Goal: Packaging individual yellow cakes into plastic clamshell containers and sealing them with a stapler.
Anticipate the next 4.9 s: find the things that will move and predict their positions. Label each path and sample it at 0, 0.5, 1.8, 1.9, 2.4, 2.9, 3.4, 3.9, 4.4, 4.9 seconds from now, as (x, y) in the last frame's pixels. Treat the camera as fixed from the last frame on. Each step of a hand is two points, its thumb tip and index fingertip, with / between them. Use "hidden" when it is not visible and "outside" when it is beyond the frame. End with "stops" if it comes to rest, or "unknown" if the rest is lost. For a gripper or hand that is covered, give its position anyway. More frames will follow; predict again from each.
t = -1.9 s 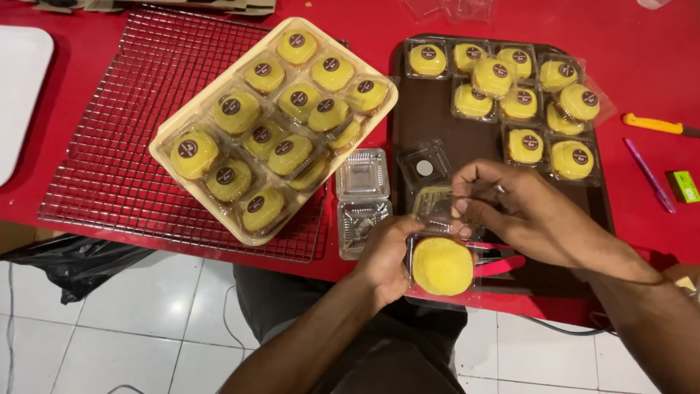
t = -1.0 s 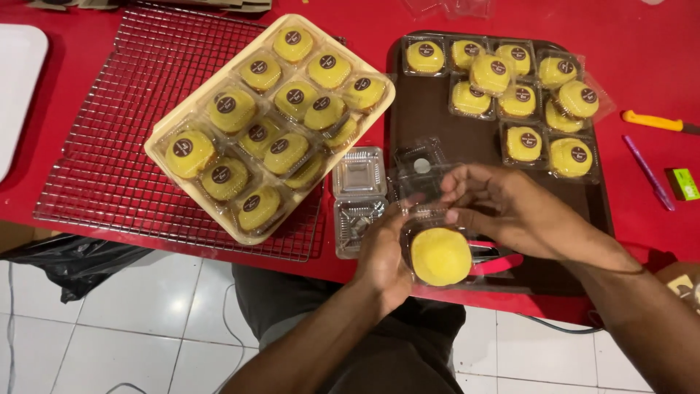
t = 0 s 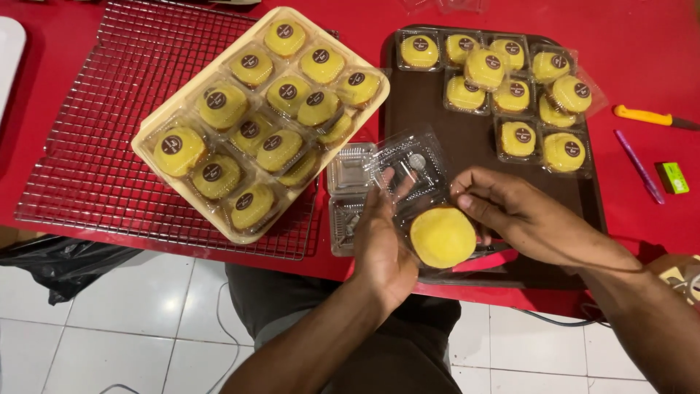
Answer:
clear clamshell with yellow cake: (442, 235) (451, 232) (503, 214) (504, 215) (505, 213) (503, 214) (500, 217) (465, 219) (423, 223) (419, 217)
empty clear clamshell container: hidden (425, 197) (362, 196) (359, 194) (361, 199) (362, 201) (359, 194) stops
left hand: (377, 192)/(389, 167) (392, 190)/(399, 163) (337, 228)/(350, 170) (339, 231)/(353, 194) (347, 207)/(368, 176) (336, 212)/(352, 200) (338, 211)/(360, 187) (408, 196)/(420, 175) (390, 185)/(431, 190) (386, 175)/(447, 182)
right hand: (460, 202)/(455, 214) (465, 197)/(445, 188) (536, 178)/(500, 167) (538, 179)/(501, 169) (538, 180)/(503, 168) (536, 181)/(501, 168) (529, 182)/(497, 171) (495, 195)/(465, 179) (466, 186)/(446, 170) (448, 231)/(444, 217)

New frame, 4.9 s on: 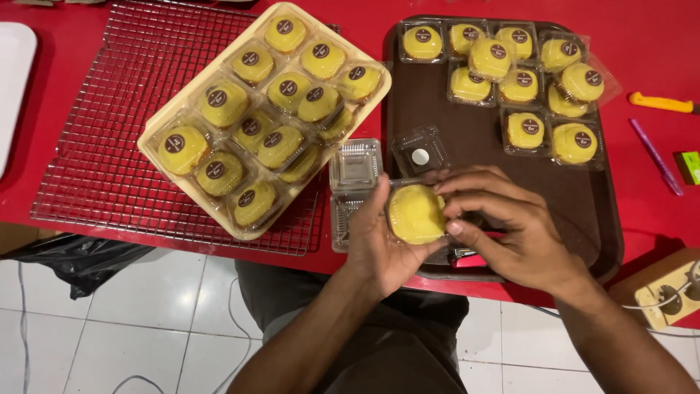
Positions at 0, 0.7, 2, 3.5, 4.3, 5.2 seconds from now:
clear clamshell with yellow cake: (417, 213) (420, 207) (402, 196) (383, 194) (397, 206) (394, 205)
red stapler: (472, 255) (472, 255) (505, 240) (472, 234) (491, 211) (497, 216)
left hand: (383, 171)/(446, 177) (440, 225)/(436, 193) (432, 222)/(413, 177) (412, 225)/(393, 177) (431, 240)/(377, 168) (428, 234)/(376, 172)
right hand: (446, 227)/(442, 213) (448, 238)/(449, 208) (521, 266)/(502, 216) (503, 226)/(450, 206) (444, 234)/(453, 187) (498, 211)/(468, 187)

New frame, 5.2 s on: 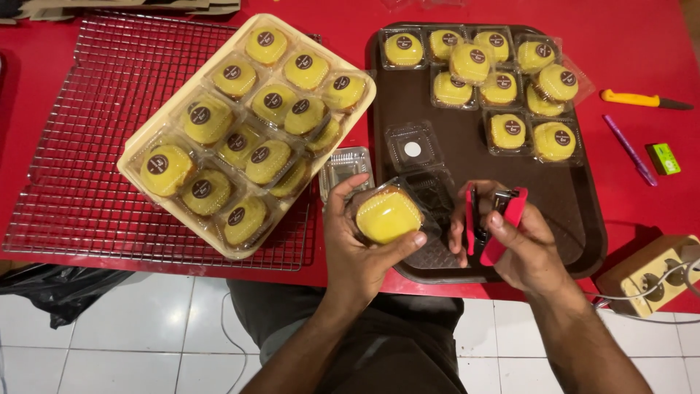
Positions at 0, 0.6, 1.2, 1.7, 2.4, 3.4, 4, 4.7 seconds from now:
clear clamshell with yellow cake: (388, 216) (388, 217) (389, 217) (390, 217) (392, 219) (390, 214) (401, 232) (387, 225)
red stapler: (492, 224) (464, 237) (451, 243) (454, 244) (452, 241) (476, 224) (466, 188) (466, 214)
left hand: (424, 244)/(367, 183) (424, 246)/(366, 183) (424, 247)/(364, 183) (427, 247)/(366, 184) (430, 249)/(370, 182) (427, 247)/(375, 189) (417, 265)/(382, 207) (421, 254)/(378, 202)
right hand: (491, 218)/(459, 194) (487, 228)/(433, 213) (457, 256)/(422, 236) (449, 258)/(428, 238) (440, 257)/(432, 246) (442, 233)/(441, 209) (441, 211)/(430, 184) (433, 227)/(428, 199)

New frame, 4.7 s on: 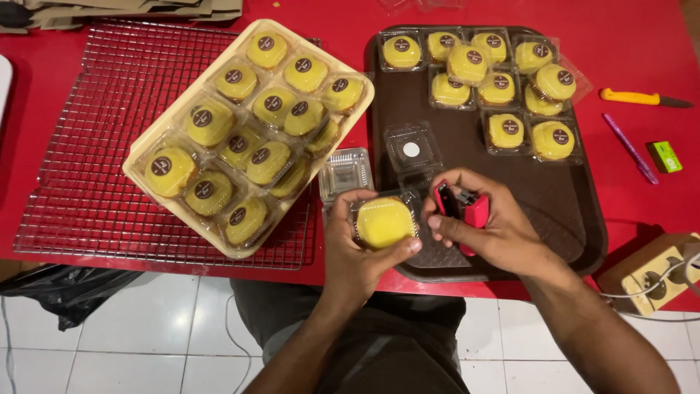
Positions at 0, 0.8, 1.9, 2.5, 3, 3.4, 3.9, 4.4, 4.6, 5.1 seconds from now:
clear clamshell with yellow cake: (385, 222) (377, 219) (375, 220) (379, 222) (382, 223) (371, 216) (381, 214) (396, 229) (396, 241) (421, 222)
red stapler: (463, 211) (463, 226) (433, 245) (432, 246) (431, 246) (499, 209) (508, 213) (557, 239) stops
empty clear clamshell container: (418, 171) (418, 171) (418, 171) (418, 171) (418, 171) (418, 171) (418, 171) (418, 171) (418, 171) (456, 160)
round brown label sticker: (410, 149) (410, 149) (410, 149) (410, 149) (410, 149) (410, 149) (410, 149) (410, 149) (410, 149) (447, 132)
left hand: (418, 251)/(376, 201) (410, 242)/(364, 197) (413, 241)/(364, 196) (420, 243)/(367, 197) (423, 244)/(373, 198) (409, 236)/(361, 195) (398, 233)/(371, 187) (417, 253)/(385, 193) (418, 273)/(394, 202) (433, 257)/(430, 194)
right hand: (430, 224)/(426, 197) (430, 241)/(427, 218) (434, 273)/(410, 242) (423, 267)/(414, 252) (425, 267)/(413, 251) (489, 228)/(483, 196) (484, 237)/(485, 191) (455, 235)/(442, 200) (448, 217)/(445, 191) (478, 159)/(490, 114)

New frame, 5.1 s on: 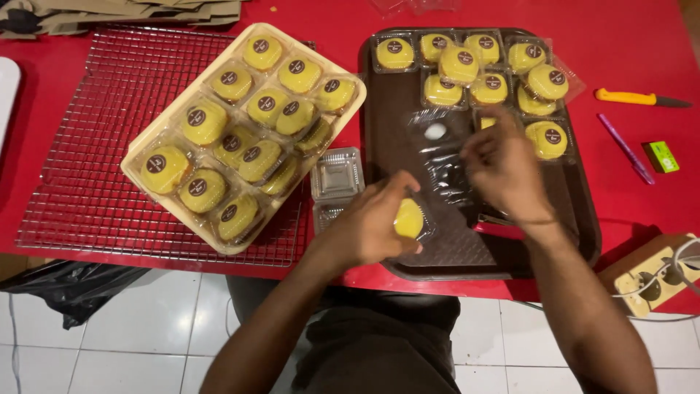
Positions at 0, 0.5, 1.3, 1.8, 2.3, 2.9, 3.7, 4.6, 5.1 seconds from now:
clear clamshell with yellow cake: (407, 219) (412, 188) (407, 184) stops
empty clear clamshell container: (444, 159) (470, 168) (403, 149) (399, 146) (400, 151) (400, 148) (394, 153) (347, 200) (337, 192)
round brown label sticker: (435, 131) (432, 145) (422, 184) (424, 193) (426, 189) (426, 198) (421, 193) (426, 198) (399, 222)
left hand: (419, 254)/(416, 191) (414, 210)/(416, 162) (415, 206)/(406, 183) (415, 207)/(408, 199) (414, 204)/(406, 197) (411, 203)/(406, 199) (399, 201)/(394, 199) (352, 225)/(329, 187) (393, 220)/(387, 239)
right hand: (467, 158)/(478, 113) (478, 149)/(494, 148) (444, 203)/(457, 197) (418, 215)/(444, 193) (429, 206)/(463, 194) (436, 202)/(469, 181) (433, 193)/(464, 173) (441, 208)/(474, 198) (410, 237)/(443, 250)

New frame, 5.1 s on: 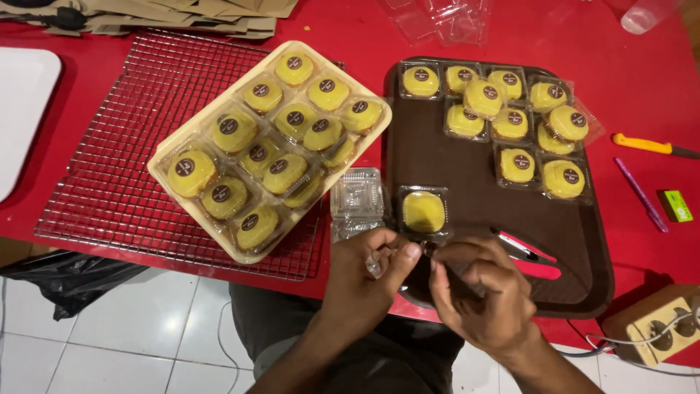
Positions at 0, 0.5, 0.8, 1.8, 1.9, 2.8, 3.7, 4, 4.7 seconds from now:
round brown label sticker: (428, 250) (427, 258) (435, 248) (432, 204) stops
left hand: (416, 246)/(408, 264) (419, 253)/(417, 262) (425, 248)/(418, 253) (426, 210)/(422, 195) (425, 211)/(423, 195) (419, 213)/(427, 198) (417, 211)/(423, 210) (416, 214)/(420, 214) (418, 234)/(422, 228)
right hand: (434, 265)/(469, 282) (425, 283)/(470, 271) (440, 259)/(478, 241) (438, 204)/(447, 173) (436, 203)/(447, 171) (436, 202)/(447, 171) (439, 206)/(446, 177) (441, 206)/(446, 178) (436, 202)/(439, 180)

